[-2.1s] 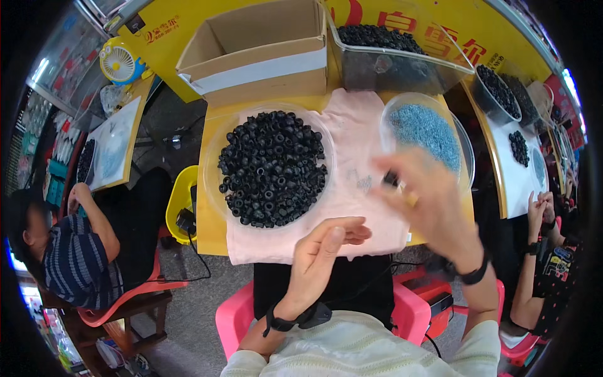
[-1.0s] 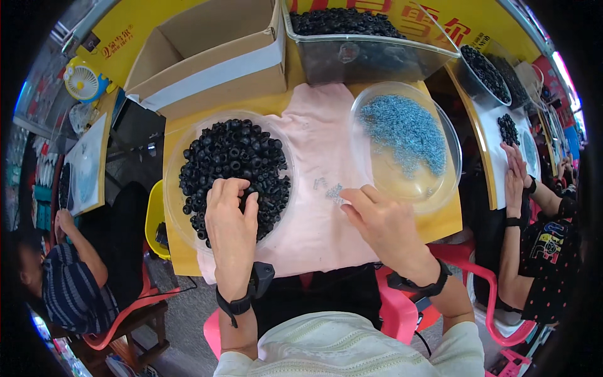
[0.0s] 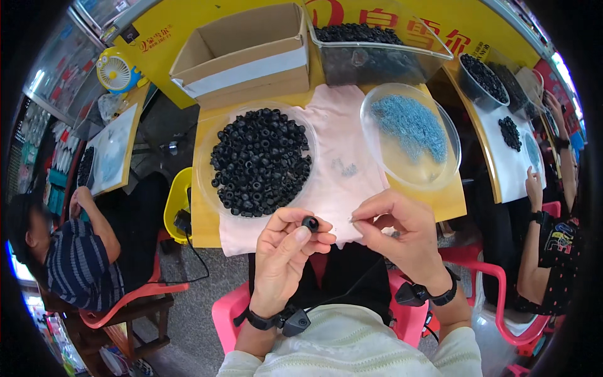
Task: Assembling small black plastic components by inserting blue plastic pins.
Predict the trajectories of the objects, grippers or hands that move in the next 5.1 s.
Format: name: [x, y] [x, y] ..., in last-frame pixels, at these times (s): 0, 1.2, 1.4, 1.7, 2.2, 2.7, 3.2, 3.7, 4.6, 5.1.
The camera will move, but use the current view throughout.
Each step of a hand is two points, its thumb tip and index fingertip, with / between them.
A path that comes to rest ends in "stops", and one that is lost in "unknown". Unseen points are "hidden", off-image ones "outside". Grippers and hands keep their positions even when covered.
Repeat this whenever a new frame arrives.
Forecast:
black round cord lock shell: [310, 223] [309, 229] [306, 237] [317, 237] [322, 238] [340, 244] [342, 253] [339, 250] stops
small black plastic plunger: hidden hidden hidden hidden [340, 200] [356, 236] [349, 252] [345, 251] [348, 243] [345, 237]
tiny bluish spring: [351, 221] [311, 229] [308, 237] [320, 236] [325, 237] [343, 242] hidden hidden hidden hidden
left hand: [301, 230]/[307, 214] [301, 234]/[309, 223] [301, 241]/[304, 228] [310, 241]/[316, 229] [316, 243]/[320, 229] [333, 249]/[336, 237] [334, 257]/[338, 245] [335, 255]/[336, 244] [336, 252]/[338, 240] [331, 251]/[336, 242]
right hand: [360, 228]/[359, 212] [324, 186]/[322, 176] [295, 172]/[299, 164] [287, 169]/[290, 161] [346, 201]/[337, 192] [368, 240]/[359, 224] [360, 254]/[354, 242] [359, 250]/[351, 239] [358, 243]/[353, 233] [354, 240]/[347, 229]

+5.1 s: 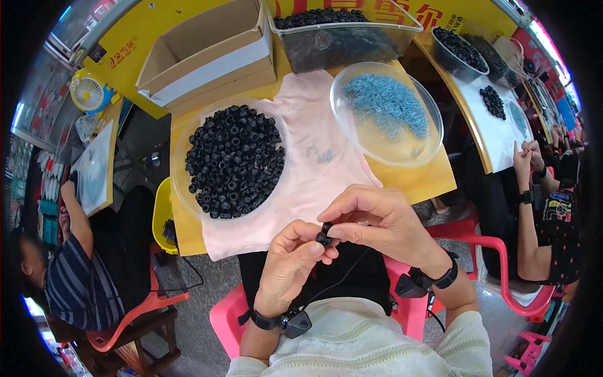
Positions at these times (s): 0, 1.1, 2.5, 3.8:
black round cord lock shell: [322, 240] [331, 233] [334, 226] [338, 216]
small black plastic plunger: [326, 228] [337, 224] [338, 217] hidden
left hand: [315, 244]/[319, 234] [321, 235]/[326, 227] [328, 231]/[328, 223] [334, 219]/[334, 211]
right hand: [336, 230]/[327, 220] [345, 233]/[337, 216] [346, 235]/[347, 214] [346, 222]/[340, 204]

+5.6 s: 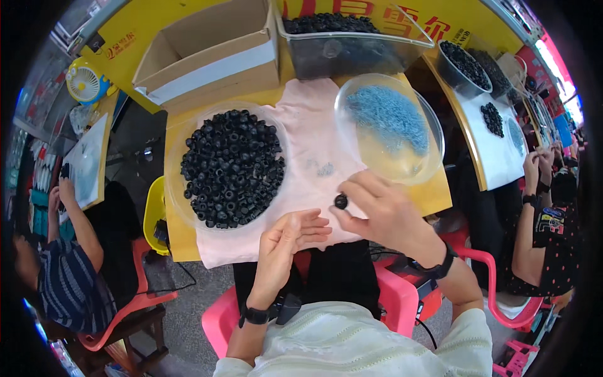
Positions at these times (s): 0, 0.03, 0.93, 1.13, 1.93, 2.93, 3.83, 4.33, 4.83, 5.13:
tiny bluish spring: hidden hidden hidden hidden hidden [321, 193] [332, 191] [331, 189] [334, 189] [341, 197]
tiny bluish spring: hidden hidden hidden hidden hidden [318, 195] [325, 195] [323, 190] [329, 234] [329, 234]
left hand: [291, 216]/[316, 213] [289, 216]/[313, 213] [239, 196]/[234, 183] [240, 189]/[234, 179] [304, 226]/[303, 211] [312, 202]/[313, 188] [321, 194]/[326, 198] [319, 191]/[323, 194] [317, 201]/[318, 190] [312, 232]/[313, 218]
right hand: [341, 209]/[346, 194] [343, 206]/[347, 190] [350, 115]/[353, 110] [344, 182]/[346, 178] [334, 187]/[336, 181] [330, 195]/[329, 193] [338, 196]/[336, 192] [338, 195]/[337, 195] [340, 194]/[339, 190] [347, 202]/[348, 198]

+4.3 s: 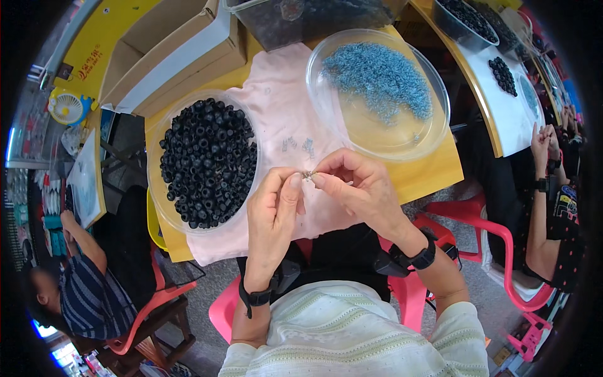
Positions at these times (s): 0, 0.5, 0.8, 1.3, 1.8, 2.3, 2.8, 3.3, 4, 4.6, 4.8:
black round cord lock shell: hidden [297, 203] [296, 204] [295, 201] [290, 220] [281, 249] [290, 241] [271, 233] [286, 250] [286, 249] [289, 254]
tiny bluish spring: [309, 174] [313, 174] [324, 181] [306, 170] [306, 170] hidden hidden hidden hidden hidden hidden
tiny bluish spring: [304, 174] [316, 223] [316, 223] [316, 223] [307, 237] [294, 259] [285, 245] [271, 233] [285, 251] [285, 251] [288, 256]
left hand: [296, 177]/[304, 179] [298, 188]/[297, 176] [297, 222]/[296, 208] [291, 207]/[290, 193] [288, 227]/[284, 215] [277, 256]/[277, 235] [286, 250]/[284, 230] [265, 236]/[273, 223] [281, 256]/[289, 242] [283, 255]/[290, 243] [285, 259]/[292, 247]
right hand: [319, 180]/[320, 179] [322, 177]/[322, 172] [333, 186]/[335, 180] [330, 195]/[331, 187] [321, 227]/[322, 220] [311, 254]/[305, 243] [302, 245]/[291, 238] [252, 211]/[254, 201] [227, 185]/[230, 177] [236, 192]/[233, 185] [219, 210]/[216, 204]

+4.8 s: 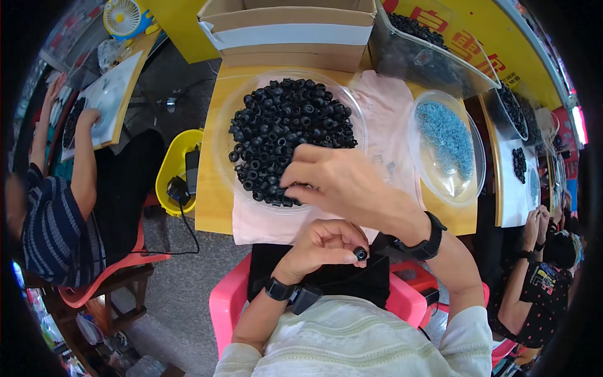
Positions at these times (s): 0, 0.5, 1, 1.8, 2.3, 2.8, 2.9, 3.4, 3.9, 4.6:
black round cord lock shell: [360, 254] [362, 254] [360, 252] [390, 241] [395, 245] [395, 246] [395, 245] [396, 244] [390, 241] [383, 277]
tiny bluish spring: [362, 254] [363, 255] [362, 253] [391, 240] hidden hidden hidden hidden hidden hidden
small black plastic plunger: hidden hidden [312, 163] [411, 226] [416, 244] [411, 246] [410, 245] [411, 240] [404, 241] [397, 277]
left hand: [353, 258]/[362, 248] [355, 259]/[363, 249] [356, 257]/[362, 247] [381, 243]/[384, 232] [385, 248]/[391, 236] [385, 249]/[388, 238] [386, 248]/[390, 237] [385, 247]/[391, 236] [380, 243]/[385, 232] [373, 283]/[377, 268]
right hand: [298, 192]/[298, 185] [312, 186]/[309, 180] [320, 170]/[318, 159] [422, 230]/[412, 212] [423, 249]/[415, 236] [419, 248]/[410, 237] [418, 247]/[409, 236] [419, 242]/[409, 231] [411, 244]/[402, 234] [409, 281]/[396, 273]

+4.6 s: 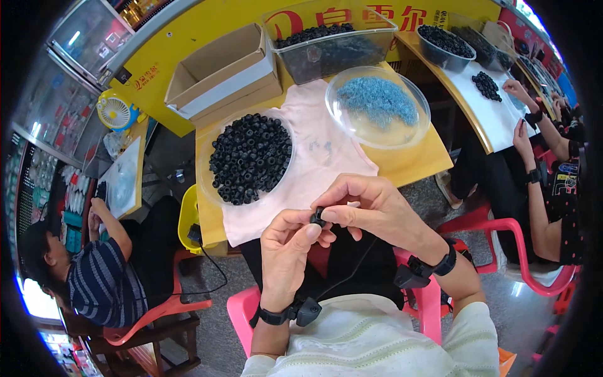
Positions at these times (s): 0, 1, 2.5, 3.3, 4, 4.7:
black round cord lock shell: [317, 220] [333, 223] [325, 196] [316, 215] hidden hidden
left hand: [310, 227]/[313, 216] [321, 225]/[329, 224] [317, 198]/[323, 192] [315, 226]/[314, 210] [339, 250]/[346, 243] [338, 270]/[339, 257]
right hand: [331, 211]/[320, 211] [340, 231]/[339, 214] [332, 205]/[328, 185] [329, 224]/[333, 205] [356, 256]/[363, 245] [334, 269]/[365, 254]

